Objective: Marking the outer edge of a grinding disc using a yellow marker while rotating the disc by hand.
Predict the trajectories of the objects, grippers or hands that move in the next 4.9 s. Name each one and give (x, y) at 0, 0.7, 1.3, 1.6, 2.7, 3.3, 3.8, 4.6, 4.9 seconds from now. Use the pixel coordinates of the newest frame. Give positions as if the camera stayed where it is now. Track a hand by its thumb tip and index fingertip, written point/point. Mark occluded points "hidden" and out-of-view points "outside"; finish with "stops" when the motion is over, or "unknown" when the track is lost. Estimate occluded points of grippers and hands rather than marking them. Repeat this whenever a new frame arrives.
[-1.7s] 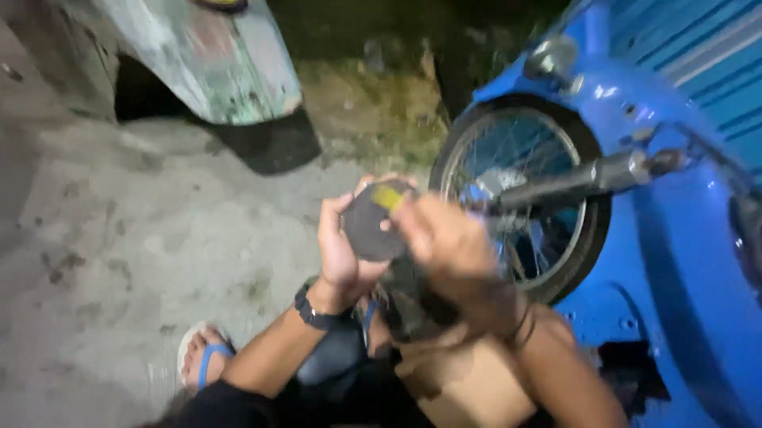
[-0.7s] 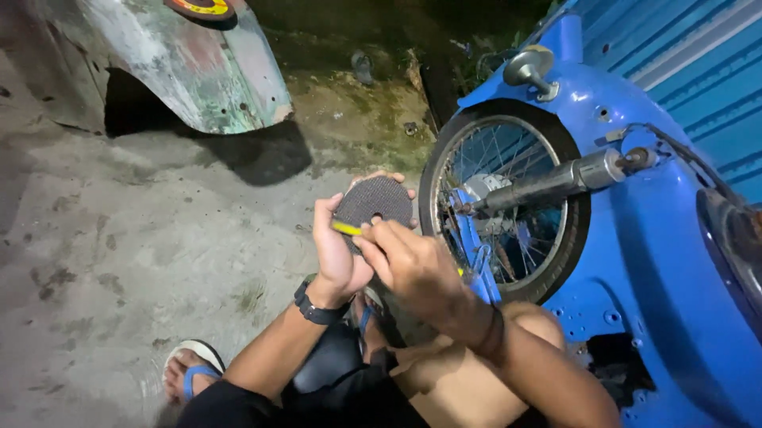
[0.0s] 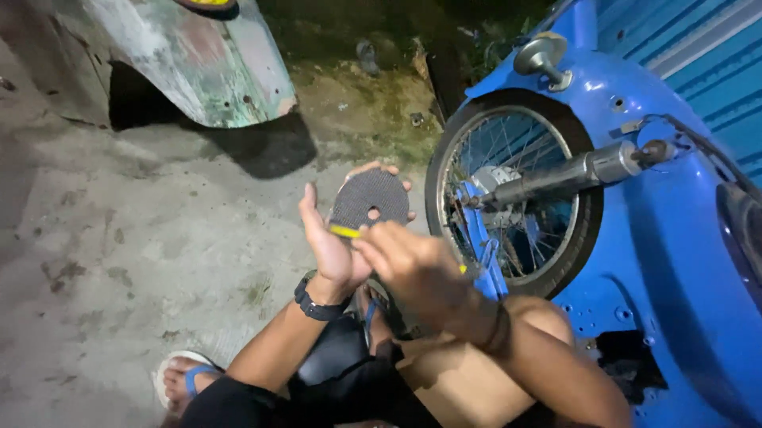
dark grey grinding disc: (371, 208) (355, 205) (358, 209) (360, 212) (369, 219) (365, 217) (364, 217) (360, 212) (360, 212)
thin yellow brush-like tool: (349, 232) (362, 226) (366, 223) (373, 216) (395, 185) (362, 219) (383, 189) (361, 212) (366, 212)
left hand: (307, 186)/(375, 166) (269, 195)/(350, 158) (279, 197)/(358, 163) (280, 198)/(358, 163) (308, 194)/(371, 169) (301, 197)/(368, 173) (304, 195)/(365, 171) (307, 191)/(362, 165) (304, 192)/(360, 166)
right hand: (356, 239)/(367, 242) (361, 237)/(376, 241) (364, 238)/(379, 244) (373, 233)/(384, 233) (393, 207)/(401, 210) (363, 238)/(375, 237) (376, 213)/(387, 214) (369, 220)/(382, 221) (380, 213)/(393, 219)

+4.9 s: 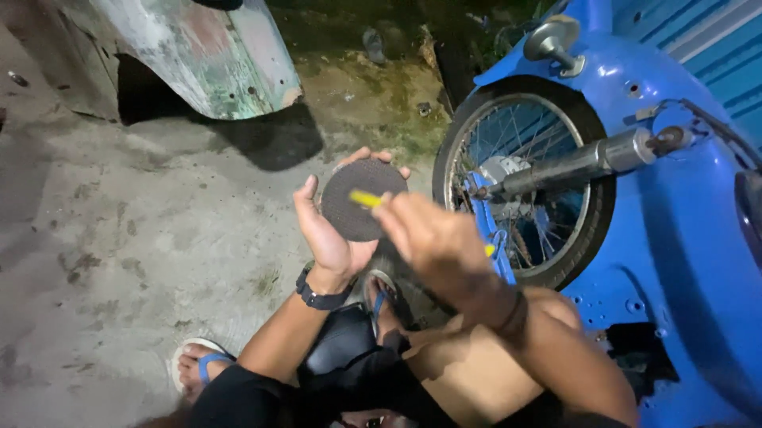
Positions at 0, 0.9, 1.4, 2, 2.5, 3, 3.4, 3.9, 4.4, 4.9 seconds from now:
dark grey grinding disc: (363, 200) (367, 203) (366, 206) (376, 213) (368, 211) (364, 183) (388, 195) (396, 196) (395, 199) (392, 202)
thin yellow brush-like tool: (369, 200) (349, 226) (386, 183) (372, 197) (388, 194) (431, 188) (454, 178) (413, 171) (373, 221) (408, 177)
left hand: (306, 180)/(363, 153) (314, 181)/(370, 153) (321, 191)/(365, 158) (329, 191)/(376, 159) (319, 202)/(359, 163) (298, 192)/(319, 142) (339, 174)/(397, 135) (353, 174)/(407, 141) (350, 179)/(406, 143) (348, 183)/(402, 145)
right hand: (383, 201)/(396, 207) (363, 225)/(375, 224) (384, 203)/(390, 206) (381, 211)/(388, 209) (390, 206)/(392, 204) (406, 190)/(405, 182) (426, 189)/(430, 159) (424, 194)/(427, 181) (393, 226)/(396, 220) (407, 200)/(409, 199)

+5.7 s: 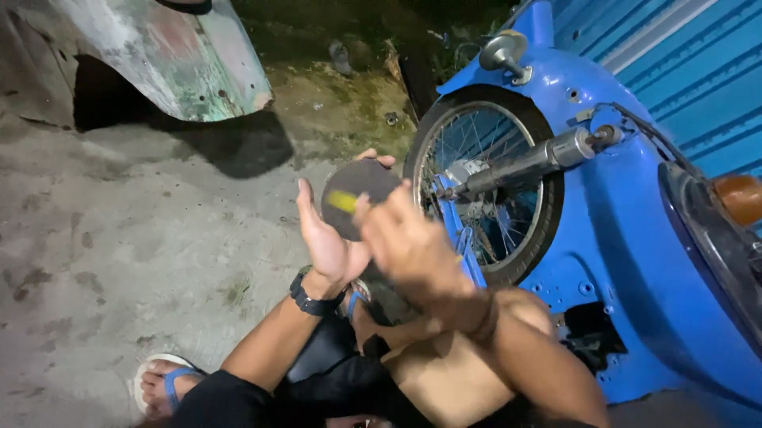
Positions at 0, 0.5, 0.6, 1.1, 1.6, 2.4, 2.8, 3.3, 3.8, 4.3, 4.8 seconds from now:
dark grey grinding disc: (361, 199) (354, 204) (355, 200) (347, 201) (350, 206) (350, 202) (338, 201) (340, 201) (347, 197) stops
thin yellow brush-like tool: (345, 202) (356, 187) (367, 176) (328, 223) (373, 173) (366, 170) (339, 188) (349, 179) (338, 194) (360, 169) (347, 185)
left hand: (300, 181)/(371, 154) (286, 187)/(361, 156) (286, 189)/(361, 154) (285, 185)/(353, 152) (299, 189)/(357, 156) (296, 190)/(354, 156) (293, 182)/(346, 148) (292, 183)/(345, 149) (303, 178)/(351, 147) (310, 171)/(357, 141) (309, 173)/(355, 146)
right hand: (364, 207)/(366, 207) (356, 216)/(350, 201) (375, 194)/(379, 189) (346, 232)/(349, 227) (374, 198)/(376, 190) (369, 193)/(375, 186) (354, 197)/(359, 195) (354, 201)/(361, 199) (353, 199)/(362, 199) (360, 193)/(369, 191) (361, 193)/(364, 194)

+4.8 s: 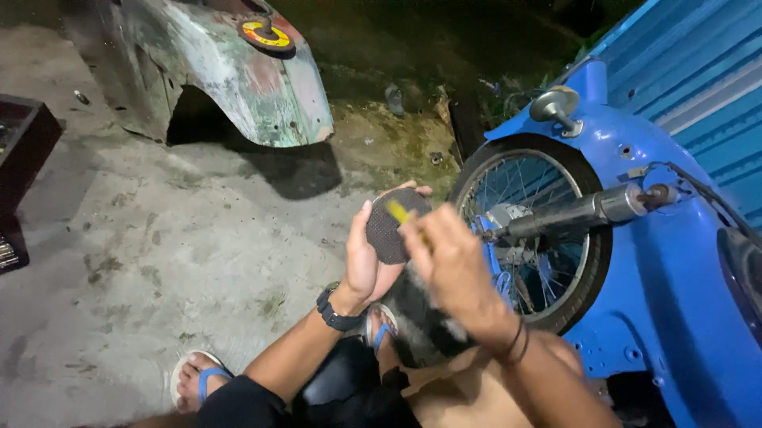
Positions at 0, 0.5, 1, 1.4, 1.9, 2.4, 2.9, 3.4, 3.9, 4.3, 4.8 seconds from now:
dark grey grinding disc: (398, 226) (395, 231) (393, 231) (391, 223) (382, 212) (378, 212) (381, 220) (387, 226) (383, 223) (392, 225) (384, 226)
thin yellow brush-like tool: (400, 214) (418, 204) (408, 222) (422, 210) (413, 217) (401, 225) (375, 259) (374, 254) (400, 253) (395, 245) (397, 245)
left hand: (367, 199)/(411, 180) (365, 205)/(410, 185) (361, 204)/(405, 183) (352, 202)/(399, 180) (341, 194)/(386, 170) (336, 196)/(380, 171) (340, 199)/(382, 171) (348, 206)/(390, 176) (344, 203)/(388, 176) (349, 208)/(395, 179) (342, 210)/(389, 181)
right hand: (412, 223)/(414, 225) (416, 224)/(420, 227) (416, 230)/(422, 227) (426, 225)/(432, 223) (420, 236)/(425, 229) (408, 259)/(399, 239) (400, 250)/(395, 243) (396, 259)/(390, 253) (397, 259)/(410, 259) (398, 248)/(411, 254) (393, 255)/(400, 252)

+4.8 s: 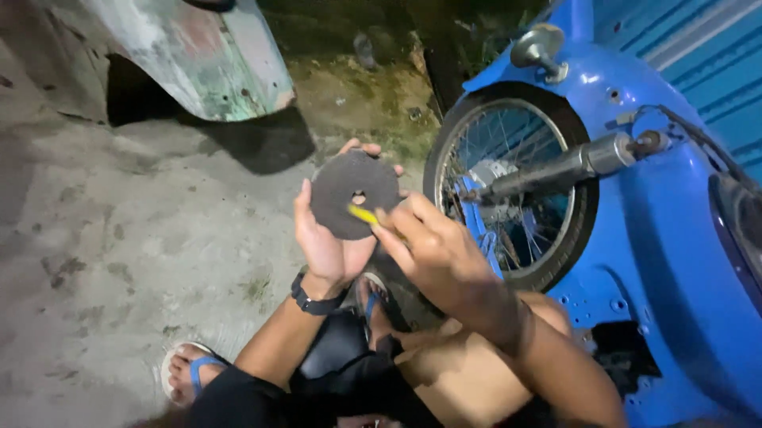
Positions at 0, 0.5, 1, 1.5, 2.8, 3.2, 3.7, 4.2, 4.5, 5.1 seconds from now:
dark grey grinding disc: (355, 195) (364, 196) (371, 190) (374, 188) (360, 173) (355, 171) (350, 175) (353, 181) stops
thin yellow brush-like tool: (368, 216) (410, 198) (414, 182) (400, 172) (362, 208) (370, 192) (361, 214) (391, 178) (382, 183) (390, 182)
left hand: (306, 181)/(356, 143) (317, 172)/(369, 136) (316, 171)/(375, 133) (324, 165)/(380, 129) (305, 149)/(359, 113) (297, 153)/(350, 114) (293, 153)/(345, 115) (296, 164)/(346, 126) stops
right hand: (364, 228)/(372, 224) (404, 201)/(405, 190) (407, 192)/(415, 174) (408, 188)/(413, 179) (382, 211)/(390, 207) (380, 212)/(387, 205) (380, 214)/(389, 212) (395, 197)/(401, 190) (389, 204)/(395, 200) (397, 203)/(403, 195)

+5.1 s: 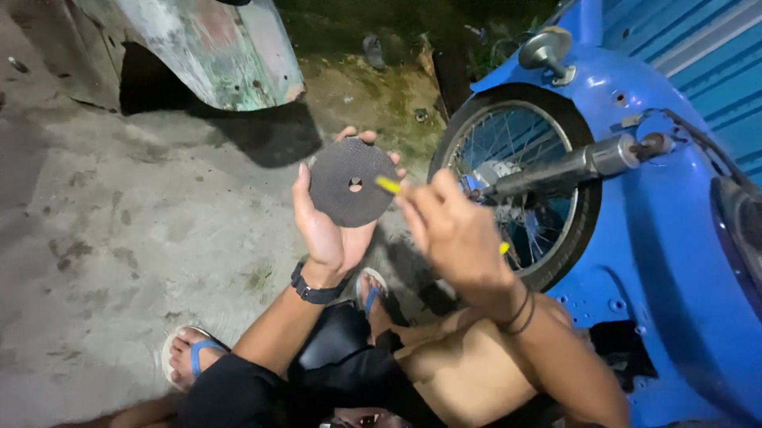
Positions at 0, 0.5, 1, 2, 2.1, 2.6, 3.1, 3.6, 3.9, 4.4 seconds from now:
thin yellow brush-like tool: (391, 185) (378, 204) (370, 218) (354, 221) (394, 186) (355, 223) (379, 207) (387, 202) (390, 200) (379, 221)
right hand: (397, 206)/(403, 198) (385, 231)/(385, 221) (391, 220)/(397, 217) (369, 228)/(377, 225) (394, 212)/(398, 208) (375, 225)/(383, 221) (391, 202)/(402, 203) (390, 213)/(398, 217) (395, 211)/(405, 215) (386, 224)/(398, 223)

